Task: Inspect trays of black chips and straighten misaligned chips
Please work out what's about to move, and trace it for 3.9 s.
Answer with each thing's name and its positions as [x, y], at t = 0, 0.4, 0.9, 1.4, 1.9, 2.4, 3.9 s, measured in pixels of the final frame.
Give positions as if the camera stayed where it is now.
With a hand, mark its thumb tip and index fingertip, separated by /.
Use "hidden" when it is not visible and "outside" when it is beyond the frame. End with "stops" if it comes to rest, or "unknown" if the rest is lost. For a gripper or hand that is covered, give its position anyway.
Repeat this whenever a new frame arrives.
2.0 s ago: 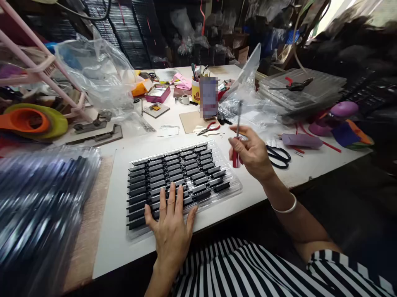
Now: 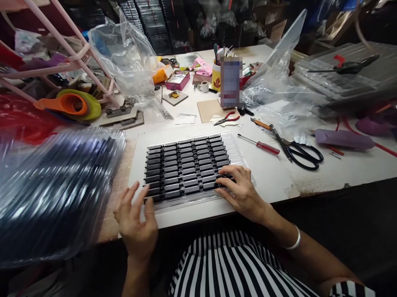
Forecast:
clear plastic tray: [194, 171] [195, 169] [196, 170] [192, 161] [191, 162] [193, 162] [197, 166]
black chip strips: [187, 168] [187, 167] [189, 168] [185, 159] [186, 161] [188, 162] [189, 165]
left hand: [155, 200]/[151, 184] [192, 203]/[195, 187] [143, 162]/[141, 156] [118, 161]/[120, 149] [113, 162]/[118, 149] [109, 164]/[118, 151] [116, 158]/[127, 149]
right hand: [218, 186]/[216, 184] [216, 184]/[214, 185] [240, 146]/[235, 144] [239, 138]/[238, 121] [236, 147]/[235, 125] [236, 146]/[234, 127] [241, 147]/[234, 129]

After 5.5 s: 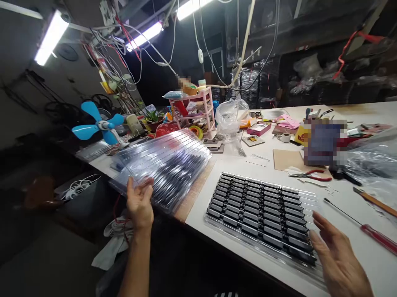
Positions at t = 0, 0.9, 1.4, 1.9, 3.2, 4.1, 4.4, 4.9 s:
clear plastic tray: [264, 219] [264, 219] [264, 219] [259, 212] [269, 248] [260, 209] stops
clear plastic tray: [163, 161] [236, 165] [263, 211] [259, 209] [272, 246] [257, 214] [254, 212] [257, 215]
black chip strips: [257, 214] [257, 214] [257, 214] [257, 204] [261, 236] [252, 207] [248, 205] [250, 208]
left hand: [152, 185]/[131, 176] [202, 186]/[201, 177] [215, 190]/[215, 182] [222, 188]/[221, 179] [201, 205]/[208, 200] [216, 192]/[215, 182] [217, 192]/[216, 181] [209, 194]/[213, 188]
right hand: [311, 231]/[314, 212] [306, 212]/[301, 196] [347, 223]/[348, 216] [311, 219]/[306, 204] unknown

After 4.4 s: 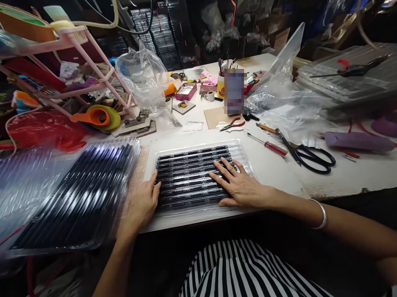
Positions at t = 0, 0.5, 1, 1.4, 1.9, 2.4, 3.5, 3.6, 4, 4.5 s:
clear plastic tray: [202, 177] [202, 177] [210, 171] [235, 126] [247, 122] [258, 103] [258, 99] [259, 99] [258, 98] [218, 121]
left hand: [160, 183]/[156, 170] [150, 190]/[154, 181] [145, 194]/[154, 180] [149, 190]/[150, 180] [156, 188]/[156, 180] [158, 194]/[160, 183] [172, 204]/[158, 180] [172, 204]/[159, 180] [166, 201]/[154, 180] [139, 160]/[148, 160]
right hand: [218, 203]/[209, 174] [241, 163]/[244, 152] [249, 155]/[248, 136] [279, 142]/[270, 134] [287, 148]/[274, 142] [290, 147]/[281, 143] [292, 148]/[282, 142] [292, 149]/[284, 142] [292, 148]/[283, 141] [287, 127]/[280, 109]

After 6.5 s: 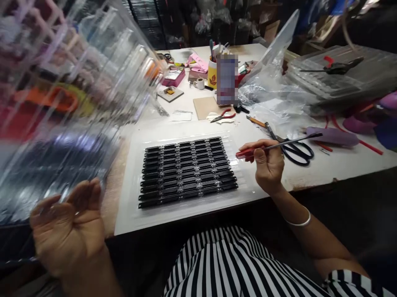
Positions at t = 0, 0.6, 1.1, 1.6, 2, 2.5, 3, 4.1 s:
red-handled screwdriver: [270, 148] [257, 149] [252, 149] [250, 148] [254, 147] [255, 144] [259, 145] [259, 145]
clear plastic tray: [74, 103] [27, 126] [9, 116] [2, 105] [28, 117] [3, 103] [151, 83] [207, 53]
left hand: [76, 196]/[60, 195] [88, 184]/[80, 183] [83, 184]/[76, 184] [84, 182]/[75, 182] [89, 180]/[75, 181] [84, 184]/[66, 181] [93, 187]/[94, 159] [137, 156]/[149, 156]
right hand: [259, 149]/[257, 148] [250, 146]/[253, 144] [246, 147]/[249, 143] [245, 145]/[247, 142] [248, 146]/[249, 142] [250, 147]/[254, 143] unknown

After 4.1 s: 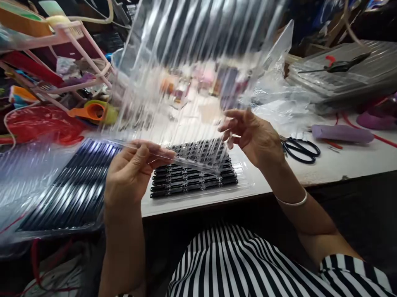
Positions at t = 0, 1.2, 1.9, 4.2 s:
clear plastic tray: [192, 74] [162, 93] [199, 165] [199, 176]
left hand: [149, 145]/[157, 147] [141, 164]/[141, 156] [151, 175]/[150, 165] [154, 161]/[153, 162]
right hand: [243, 113]/[228, 118] [246, 108]/[238, 104] [220, 128]/[221, 127] [231, 146]/[238, 156]

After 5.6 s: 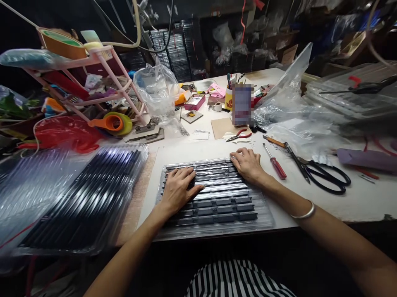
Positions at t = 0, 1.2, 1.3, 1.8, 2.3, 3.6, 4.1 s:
clear plastic tray: [214, 198] [263, 246] [264, 243] [263, 236] outside hidden hidden
clear plastic tray: [214, 194] [261, 241] [262, 237] [260, 231] [393, 277] hidden hidden
black chip strips: [209, 195] [257, 239] [258, 236] [264, 240] outside hidden hidden
left hand: [201, 186]/[197, 175] [223, 196]/[219, 176] [228, 199]/[221, 182] unknown
right hand: [232, 157]/[230, 154] [349, 296]/[324, 262] [336, 282]/[317, 254] [347, 259]/[308, 235] outside unknown

